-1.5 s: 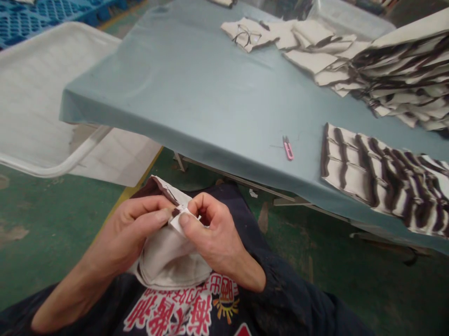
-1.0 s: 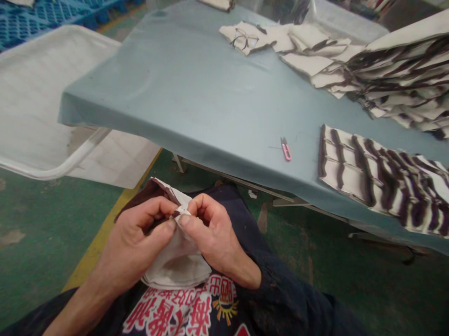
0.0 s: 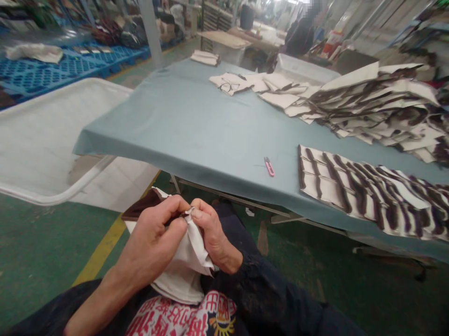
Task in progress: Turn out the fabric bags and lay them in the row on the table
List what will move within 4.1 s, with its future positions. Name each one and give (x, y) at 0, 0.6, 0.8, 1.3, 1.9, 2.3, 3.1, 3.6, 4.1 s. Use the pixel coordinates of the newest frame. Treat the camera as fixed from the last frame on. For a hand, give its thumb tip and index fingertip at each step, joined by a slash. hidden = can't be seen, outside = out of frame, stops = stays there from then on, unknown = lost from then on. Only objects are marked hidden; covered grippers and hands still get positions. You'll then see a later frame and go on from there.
cream fabric bag with brown lining: (175, 257) (161, 277) (167, 271) (174, 263) (177, 266) (175, 269) (170, 273) (174, 273) (178, 271)
white strip: (196, 247) (192, 270) (192, 272) (196, 262) (196, 263) (196, 272) (193, 275) (194, 272) (192, 265)
left hand: (184, 218)/(187, 230) (174, 225)/(185, 241) (166, 229)/(175, 240) (172, 216)/(182, 224) (170, 225)/(186, 229) (175, 216)/(167, 239) (178, 236)/(166, 253) (179, 237)/(174, 251) (179, 223)/(163, 247)
right hand: (183, 211)/(195, 220) (173, 231)/(171, 213) (179, 230)/(204, 226) (181, 221)/(197, 224) (186, 229)/(192, 226) (197, 230)/(192, 236) (181, 243)/(187, 240) (187, 235)/(191, 246) unknown

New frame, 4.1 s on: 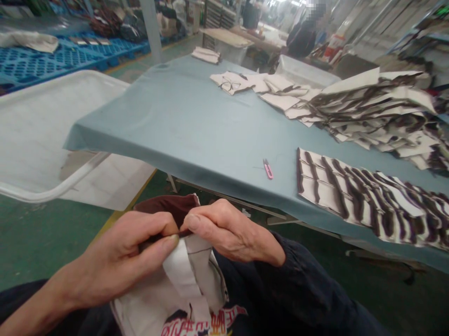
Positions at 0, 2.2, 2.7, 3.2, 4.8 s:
cream fabric bag with brown lining: (168, 285) hidden hidden (127, 193) (156, 242)
white strip: (184, 277) hidden hidden (93, 196) hidden

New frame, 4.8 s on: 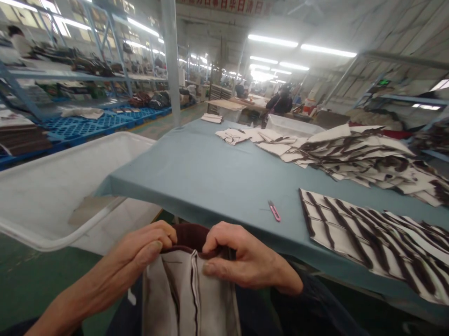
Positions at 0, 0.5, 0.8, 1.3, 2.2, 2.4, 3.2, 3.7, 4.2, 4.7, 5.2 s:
cream fabric bag with brown lining: (189, 289) (203, 306) (207, 315) (210, 324) (198, 317) (198, 319) (202, 328) (202, 331) (202, 327) (201, 329) (205, 332)
left hand: (165, 238)/(164, 260) (184, 271)/(193, 273) (190, 272)/(197, 284) (188, 272)/(200, 280) (183, 277)/(181, 288) (184, 278)/(182, 289) (183, 283)/(179, 298) (185, 283)/(178, 297) (188, 277)/(181, 292) (186, 282)/(186, 295) (191, 287)/(181, 311)
right hand: (193, 274)/(204, 265) (197, 277)/(206, 275) (199, 280)/(208, 277) (196, 278)/(209, 278) (190, 285)/(193, 271) (187, 286)/(195, 274) (191, 284)/(203, 282) (196, 280)/(200, 279) (194, 273)/(193, 278) (196, 271)/(197, 283) (201, 283)/(204, 289)

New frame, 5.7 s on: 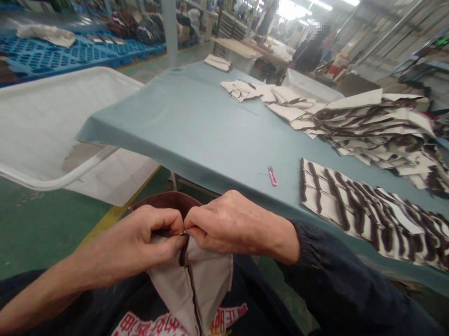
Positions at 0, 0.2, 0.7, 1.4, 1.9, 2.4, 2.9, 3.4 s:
cream fabric bag with brown lining: (192, 273) (195, 271) (182, 252) (186, 243) (188, 231) (190, 221) (211, 226) (208, 239)
left hand: (178, 240)/(165, 247) (177, 238)/(173, 244) (175, 207)/(154, 221) (181, 202)/(163, 210) (205, 192)/(191, 199) (213, 182)/(203, 188) (191, 193)/(180, 209) (200, 200)/(183, 213)
right hand: (189, 223)/(192, 229) (188, 222)/(190, 226) (179, 208)/(172, 199) (185, 205)/(191, 202) (213, 195)/(214, 197) (220, 184)/(222, 188) (223, 162)/(217, 179) (193, 214)/(209, 206)

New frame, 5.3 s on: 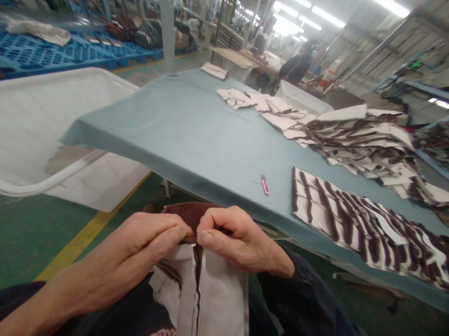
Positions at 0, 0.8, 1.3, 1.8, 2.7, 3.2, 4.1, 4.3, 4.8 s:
cream fabric bag with brown lining: (202, 285) (181, 291) (164, 280) (147, 270) (124, 265) (146, 247) (165, 258) (168, 255) (168, 250)
white strip: hidden hidden (143, 267) (132, 273) (155, 274) (166, 242) (180, 203) (183, 201) (203, 195)
left hand: (185, 225)/(170, 258) (181, 238)/(169, 258) (158, 212)/(147, 243) (162, 226)/(128, 234) (148, 212)/(121, 228) (160, 214)/(146, 230) (172, 221)/(142, 235) (169, 231)/(145, 246) (153, 232)/(129, 255)
right hand: (181, 250)/(210, 248) (164, 256)/(203, 247) (206, 218)/(210, 229) (185, 203)/(187, 208) (129, 237)/(149, 242) unknown

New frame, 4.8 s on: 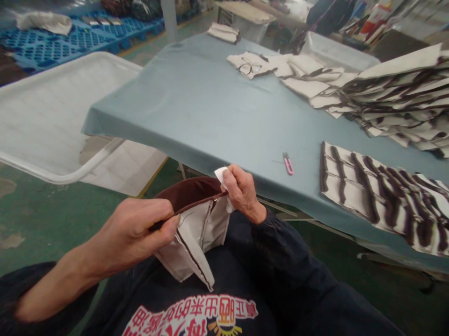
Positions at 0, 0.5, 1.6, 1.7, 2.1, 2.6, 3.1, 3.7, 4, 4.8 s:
cream fabric bag with brown lining: (191, 231) (207, 217) (217, 253) (225, 251) (226, 245) (222, 239) (215, 240) (214, 245) stops
white strip: (222, 175) (250, 184) (225, 190) (224, 189) (223, 184) (227, 184) (219, 208) (216, 210) (216, 212) (217, 214)
left hand: (174, 215)/(154, 237) (143, 191)/(164, 214) (222, 256)/(207, 250) (219, 248)/(206, 245) (211, 231)/(199, 243) (210, 225)/(204, 238) (207, 219)/(202, 232) (206, 226)/(205, 238) (204, 228)/(204, 239) (203, 222)/(202, 237)
right hand: (219, 171)/(227, 185) (251, 175)/(249, 201) (222, 180)/(227, 199) (223, 179)/(228, 197) (222, 175)/(229, 194) (227, 178)/(233, 197) (199, 222)/(212, 224) (203, 222)/(214, 229) (203, 225)/(217, 229) (190, 235)/(211, 230)

